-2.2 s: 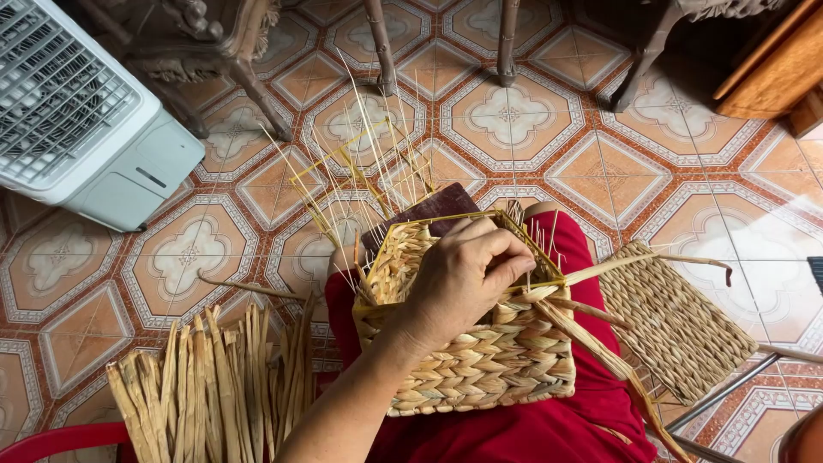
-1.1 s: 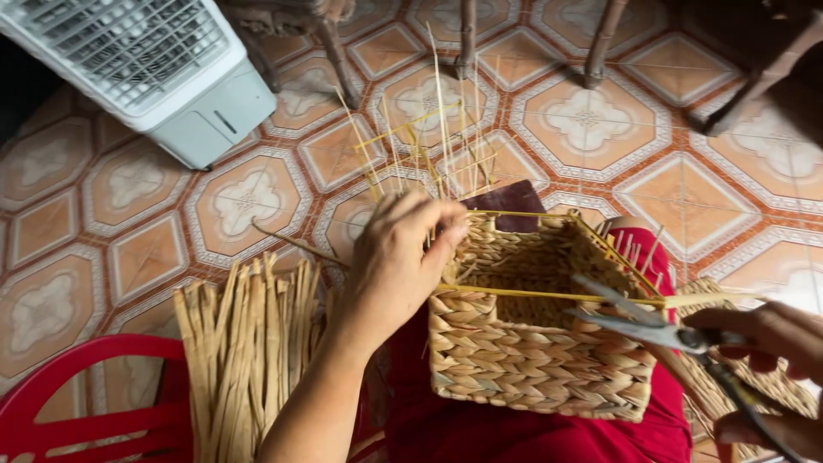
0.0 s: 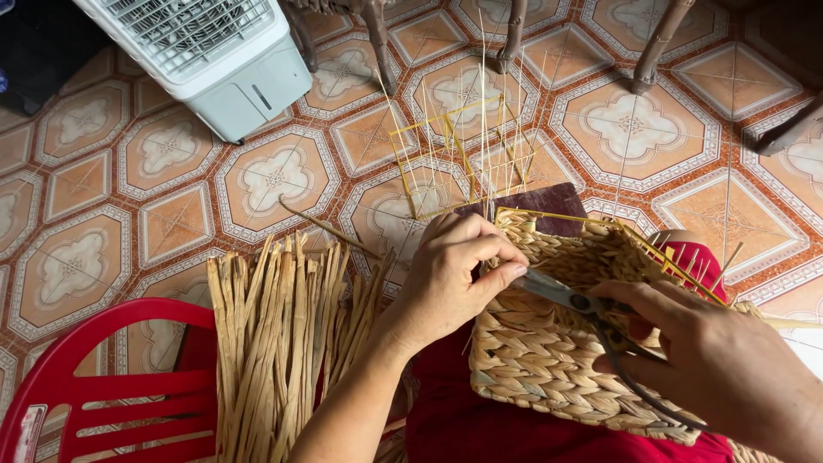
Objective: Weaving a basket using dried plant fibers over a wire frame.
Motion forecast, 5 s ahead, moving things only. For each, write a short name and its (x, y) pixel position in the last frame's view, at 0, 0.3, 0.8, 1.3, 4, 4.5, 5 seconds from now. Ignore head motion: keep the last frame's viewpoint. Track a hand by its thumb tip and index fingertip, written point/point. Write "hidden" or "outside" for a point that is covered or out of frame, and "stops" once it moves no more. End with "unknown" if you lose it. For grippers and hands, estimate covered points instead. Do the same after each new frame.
woven basket with yellow wire frame: (585, 322) (587, 321) (601, 322) (604, 325) (611, 300) (606, 304) (593, 295)
metal scissors with dark handles: (592, 311) (594, 303) (508, 367) (500, 351) hidden hidden hidden
left hand: (523, 273)/(515, 265) (501, 248)/(496, 236) (503, 285)/(520, 285) (509, 290)/(523, 290) (711, 306)/(729, 281) (717, 318)/(731, 295) (707, 274)/(714, 255)
right hand: (602, 363)/(599, 283) (609, 359)/(611, 286) (544, 401)/(509, 336) (525, 386)/(501, 320) outside (772, 348)/(751, 326) (782, 364)/(788, 347)

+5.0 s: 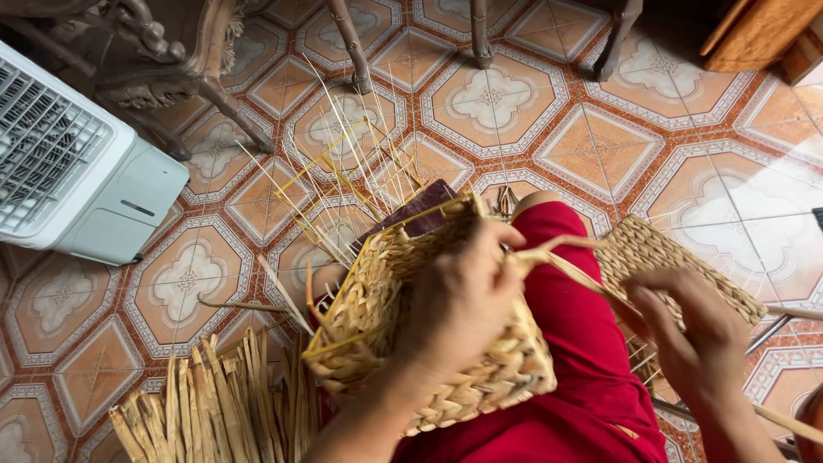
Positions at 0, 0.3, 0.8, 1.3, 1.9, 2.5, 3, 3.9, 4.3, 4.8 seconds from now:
woven basket with yellow wire frame: (431, 315) (444, 308) (490, 314) (482, 312) (481, 308) (493, 303) (490, 295) stops
left hand: (517, 254)/(514, 235) (348, 251)/(324, 208) (359, 299)/(363, 282) (373, 308)/(370, 294) (374, 317)/(366, 306) (372, 299)/(364, 295) (389, 280)/(388, 274) (403, 300)/(399, 284) (390, 283)/(389, 281) (414, 289)/(420, 276)
right hand: (622, 301)/(625, 281) (707, 345)/(714, 321) (637, 283)/(601, 258) unknown

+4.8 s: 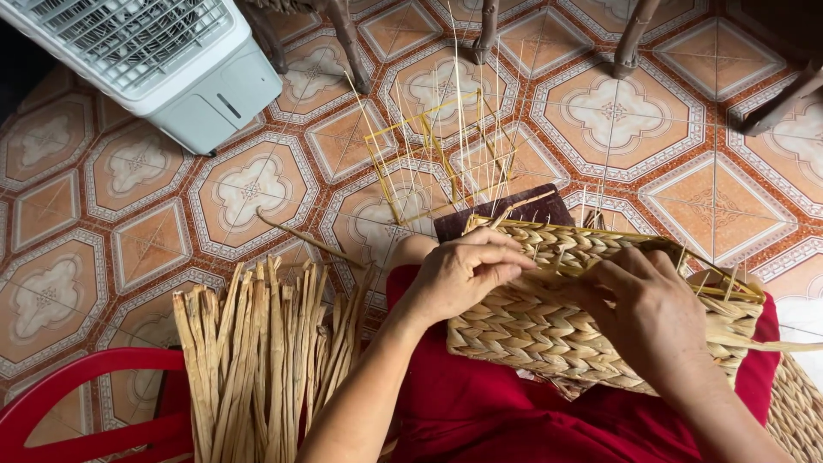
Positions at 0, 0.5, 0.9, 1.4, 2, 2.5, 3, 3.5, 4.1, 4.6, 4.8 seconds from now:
left hand: (518, 276)/(527, 265) (504, 261)/(505, 243) (523, 269)/(520, 261) (518, 260)/(514, 256) (514, 271)/(514, 267) (538, 280)/(550, 270) (534, 281)/(527, 259) (549, 276)/(544, 271) (553, 280)/(564, 269) (509, 248)/(515, 234) (560, 275)/(556, 257)
right hand: (577, 294)/(592, 275) (557, 320)/(573, 293) (602, 289)/(582, 274) (554, 304)/(566, 254) (535, 292)/(547, 261) (579, 312)/(592, 296) (596, 343)/(556, 317) (595, 291)/(584, 271) (598, 306)/(617, 266) (616, 304)/(645, 294) (589, 323)/(613, 305)

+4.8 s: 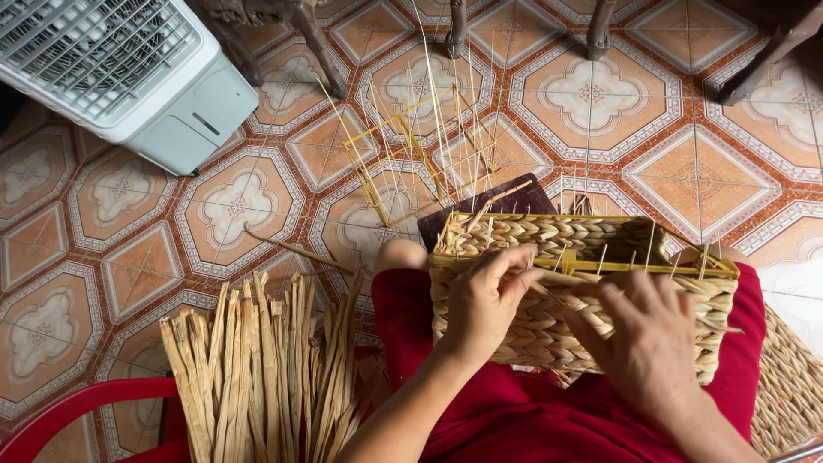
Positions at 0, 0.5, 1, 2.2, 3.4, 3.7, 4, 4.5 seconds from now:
left hand: (536, 269)/(531, 251) (542, 262)/(535, 263) (542, 261)/(552, 267) (552, 266)/(544, 250) (549, 319)/(542, 305) (546, 302)/(538, 290) (534, 302)/(532, 284) (534, 300)/(530, 275)
right hand: (572, 313)/(594, 293) (579, 292)/(581, 265) (570, 294)/(576, 269) (616, 322)/(638, 289) (571, 301)/(563, 281) (576, 230)/(559, 221) (563, 273)/(554, 281) (572, 248)/(579, 234)

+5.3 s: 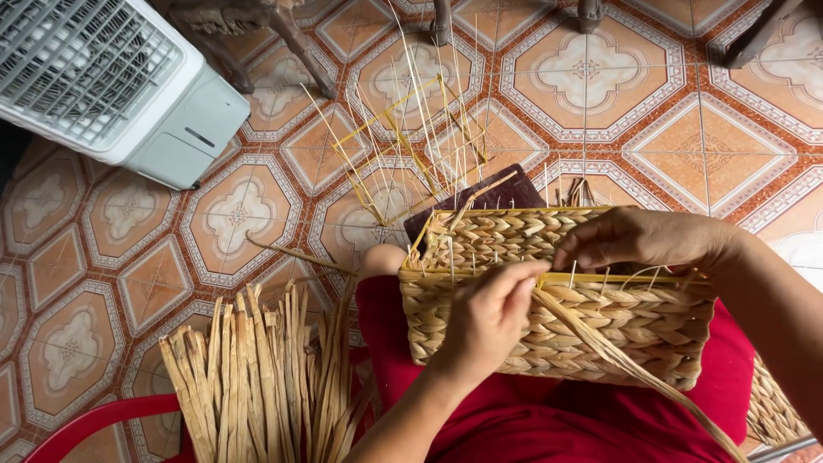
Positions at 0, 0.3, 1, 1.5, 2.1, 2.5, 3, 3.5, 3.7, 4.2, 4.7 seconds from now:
left hand: (532, 283)/(540, 273) (573, 287)/(576, 278) (528, 276)/(526, 271) (603, 355)/(601, 336) (546, 294)/(556, 283) (543, 275)/(536, 268) (558, 271)/(571, 260) (557, 269)/(559, 265) (564, 280)/(565, 264) (575, 271)/(571, 263) (601, 283)/(603, 272)
right hand: (577, 266)/(554, 268) (572, 261)/(564, 267) (664, 169)/(640, 161) (572, 333)/(565, 294) (657, 354)/(618, 335) (569, 297)/(566, 263) (621, 300)/(650, 253) (638, 313)/(647, 283) (621, 352)/(601, 313) (604, 295)/(598, 261) (648, 298)/(661, 279)

